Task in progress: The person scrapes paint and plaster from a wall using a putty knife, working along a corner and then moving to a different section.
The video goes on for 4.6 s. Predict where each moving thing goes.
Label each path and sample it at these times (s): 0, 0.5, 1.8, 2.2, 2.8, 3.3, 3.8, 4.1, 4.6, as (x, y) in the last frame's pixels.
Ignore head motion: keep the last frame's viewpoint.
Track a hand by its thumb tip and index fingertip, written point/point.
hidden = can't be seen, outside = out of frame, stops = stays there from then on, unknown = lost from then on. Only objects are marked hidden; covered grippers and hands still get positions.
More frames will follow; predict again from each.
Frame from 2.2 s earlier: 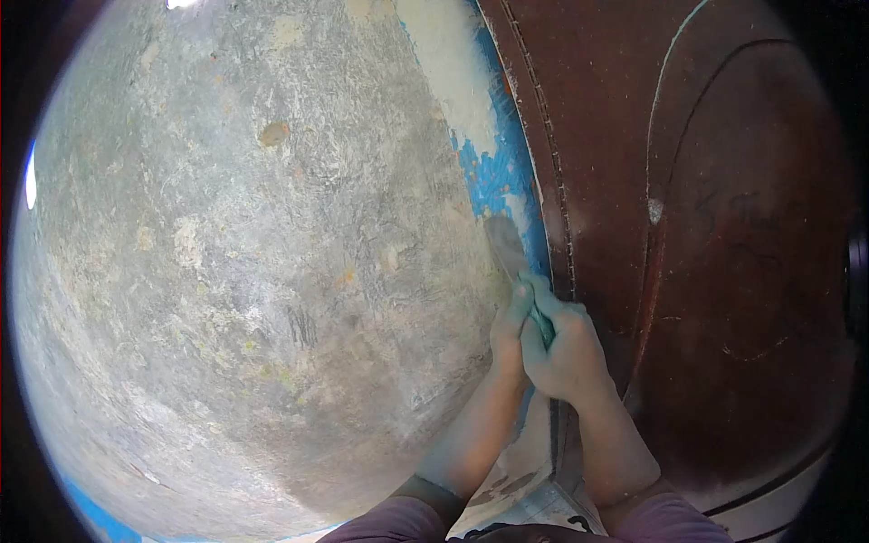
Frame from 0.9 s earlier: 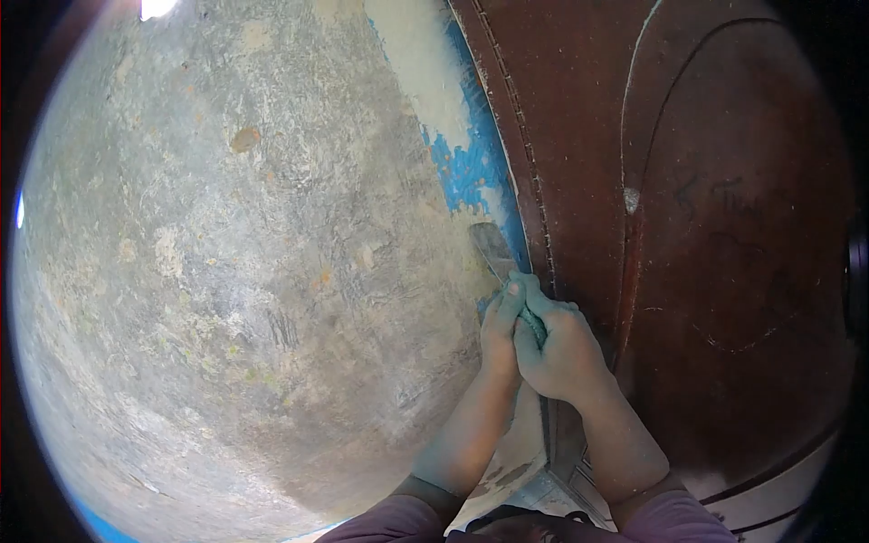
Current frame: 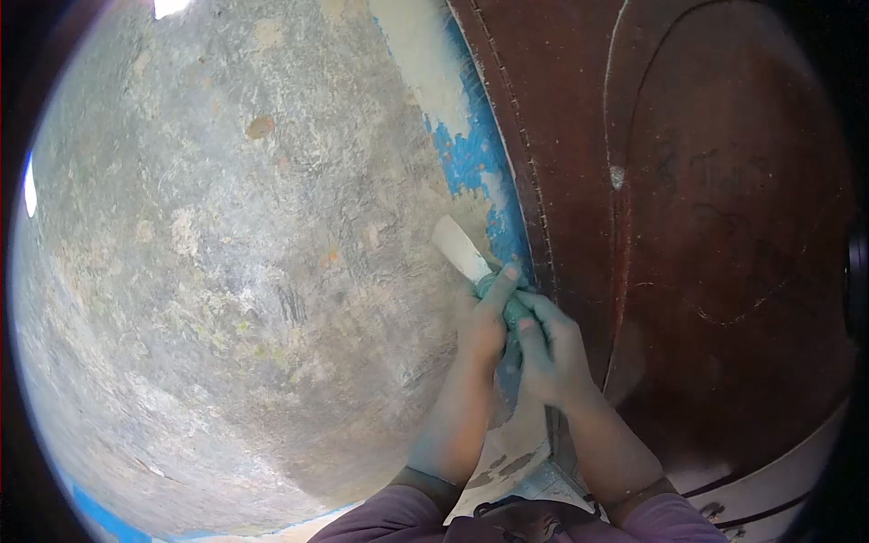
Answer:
putty knife with green handle: (485, 281) (480, 264) (490, 256) (482, 251) (486, 256) (489, 231) (501, 254) (503, 259) (505, 247)
left hand: (505, 268)/(515, 279) (502, 250)/(510, 257) (513, 270)/(504, 247) (504, 263)/(495, 242) (509, 262)/(491, 241) (510, 239)/(500, 221) (523, 261)/(511, 241) (528, 268)/(516, 246) (527, 254)/(515, 231)
right hand: (524, 322)/(520, 287) (499, 311)/(519, 267) (511, 312)/(514, 292) (503, 311)/(506, 295) (504, 312)/(514, 296) (502, 298)/(502, 279) (514, 310)/(512, 295) (518, 312)/(519, 301) (518, 299)/(517, 293)

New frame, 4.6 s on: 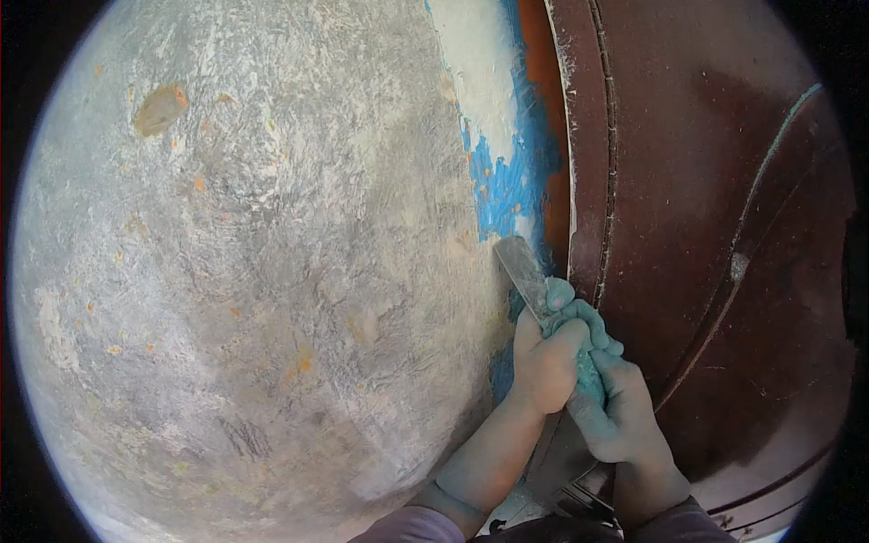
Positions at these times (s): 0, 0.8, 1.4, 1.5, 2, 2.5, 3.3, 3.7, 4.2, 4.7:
putty knife with green handle: (551, 323) (533, 335) (535, 330) (542, 321) (543, 331) (532, 300) (539, 322) (539, 334) (551, 335) (553, 340)
left hand: (582, 333)/(568, 304) (568, 339)/(554, 316) (571, 339)/(557, 311) (583, 331)/(565, 303) (579, 340)/(562, 311) (571, 318)/(555, 286) (578, 335)/(564, 306) (564, 344)/(560, 321) (555, 356)/(563, 314) (565, 355)/(562, 309)
right hand: (574, 393)/(568, 383) (563, 406)/(562, 391) (566, 399)/(565, 383) (576, 401)/(575, 384) (578, 411)/(577, 385) (558, 397)/(554, 368) (570, 404)/(562, 378) (547, 403)/(547, 391) (557, 401)/(572, 352) (565, 400)/(567, 359)

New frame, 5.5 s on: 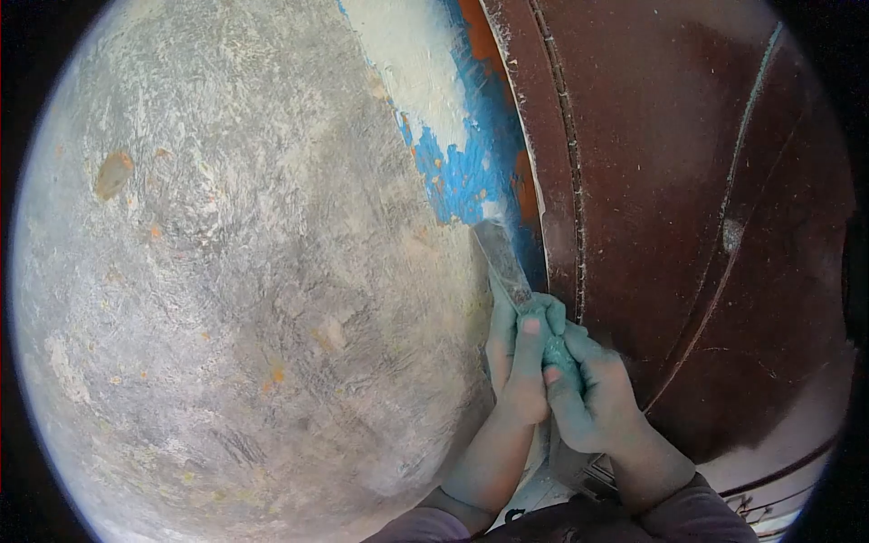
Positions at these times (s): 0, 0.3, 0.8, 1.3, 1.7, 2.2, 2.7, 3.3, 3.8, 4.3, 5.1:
putty knife with green handle: (527, 305) (532, 306) (527, 322) (532, 297) (532, 323) (532, 275) (525, 319) (533, 317) (523, 270) (530, 310) (535, 295)
left hand: (530, 323)/(540, 290) (536, 318)/(541, 284) (531, 327)/(526, 283) (533, 306)/(532, 268) (535, 318)/(537, 281) (533, 283)/(533, 244) (524, 326)/(521, 280) (541, 324)/(535, 278) (522, 286)/(528, 255) (538, 317)/(543, 278) (543, 312)/(542, 270)
right hand: (548, 379)/(547, 335) (560, 374)/(553, 334) (556, 383)/(549, 345) (561, 366)/(552, 330) (562, 365)/(552, 340) (555, 347)/(547, 314) (547, 385)/(550, 338) (567, 383)/(566, 333) (549, 357)/(544, 310) (565, 376)/(559, 345) (567, 368)/(560, 331)

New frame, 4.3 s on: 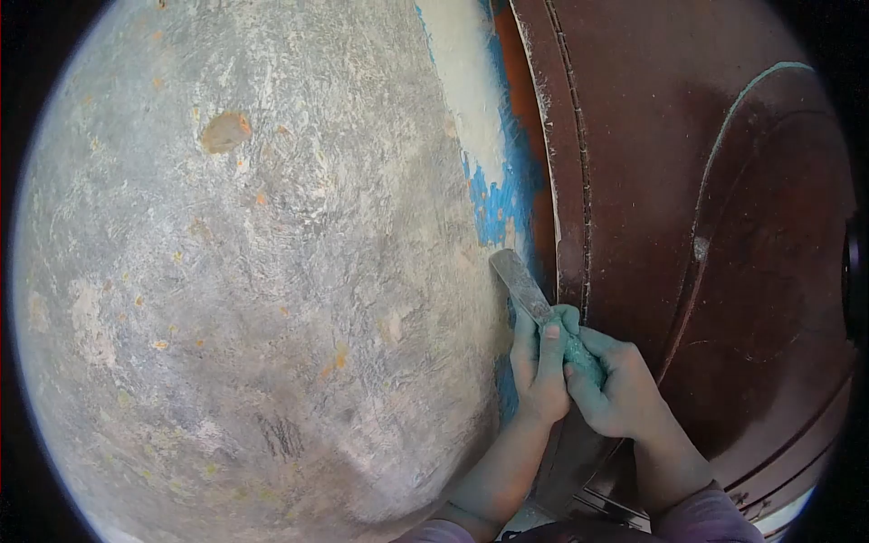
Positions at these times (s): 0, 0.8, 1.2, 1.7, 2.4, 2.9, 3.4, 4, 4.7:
putty knife with green handle: (547, 319) (551, 308) (546, 317) (545, 287) (544, 310) (543, 263) (541, 278) (539, 309) (539, 320)
left hand: (555, 323)/(556, 296) (557, 321)/(554, 291) (550, 317)/(557, 295) (553, 296)/(538, 257) (547, 313)/(534, 266) (548, 273)/(541, 237) (545, 281)/(544, 252) (546, 313)/(533, 267) (548, 326)/(538, 283)
right hand: (577, 370)/(570, 347) (578, 364)/(570, 336) (571, 367)/(565, 343) (572, 351)/(567, 310) (570, 361)/(565, 328) (564, 324)/(560, 295) (566, 332)/(559, 292) (562, 365)/(560, 330) (566, 365)/(561, 337)

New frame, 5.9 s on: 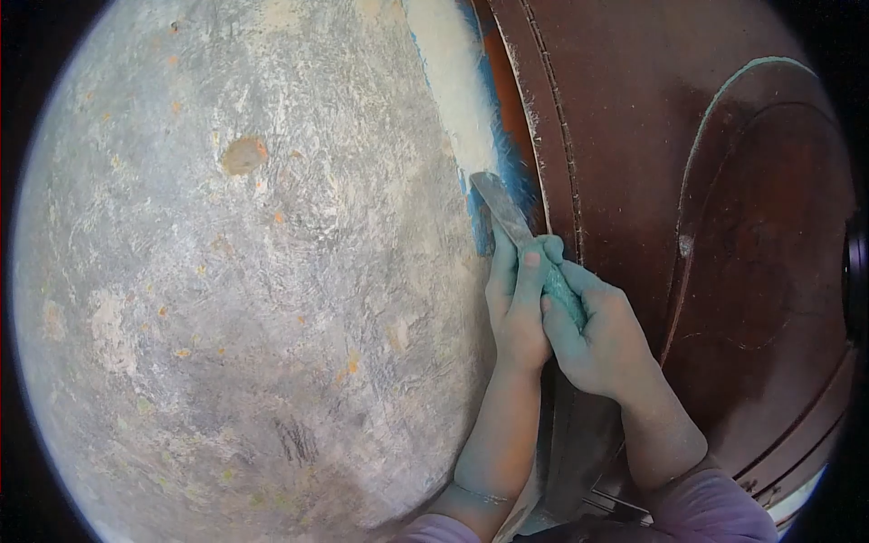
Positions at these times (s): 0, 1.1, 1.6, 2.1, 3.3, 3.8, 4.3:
putty knife with green handle: (527, 244) (526, 365) (527, 334) (538, 308) (537, 319) (534, 300) (531, 308)
left hand: (535, 256)/(517, 221) (533, 359)/(548, 354) (549, 332)/(540, 316) (558, 300)/(547, 287) (547, 311)/(548, 302) (548, 297)/(544, 285) (547, 300)/(545, 290)
right hand: (549, 307)/(545, 281) (541, 421)/(552, 387) (557, 393)/(552, 348) (571, 365)/(562, 323) (566, 377)/(561, 331) (569, 362)/(560, 311) (564, 367)/(559, 312)

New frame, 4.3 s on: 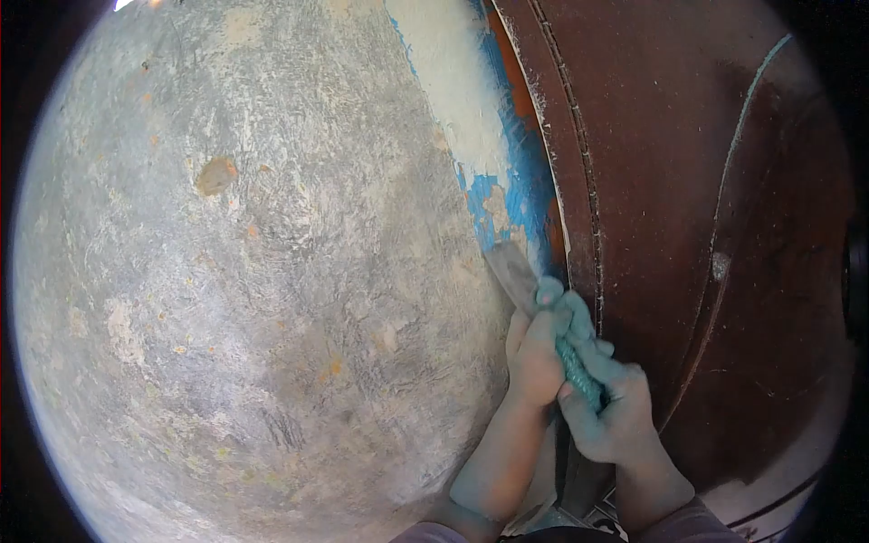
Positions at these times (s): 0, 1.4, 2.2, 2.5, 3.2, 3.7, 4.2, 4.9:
putty knife with green handle: (540, 319) (539, 347) (529, 323) (534, 319) (536, 301) (541, 320) (541, 307) (540, 323)
left hand: (560, 311)/(560, 299) (563, 329)/(560, 328) (539, 304)/(555, 297) (547, 301)/(557, 289) (547, 290)/(555, 281) (552, 296)/(560, 287) (554, 286)/(563, 277) (551, 295)/(556, 284)
right hand: (568, 390)/(571, 327) (560, 407)/(572, 355) (542, 396)/(552, 337) (554, 393)/(555, 330) (565, 386)/(556, 318) (572, 388)/(560, 327) stops

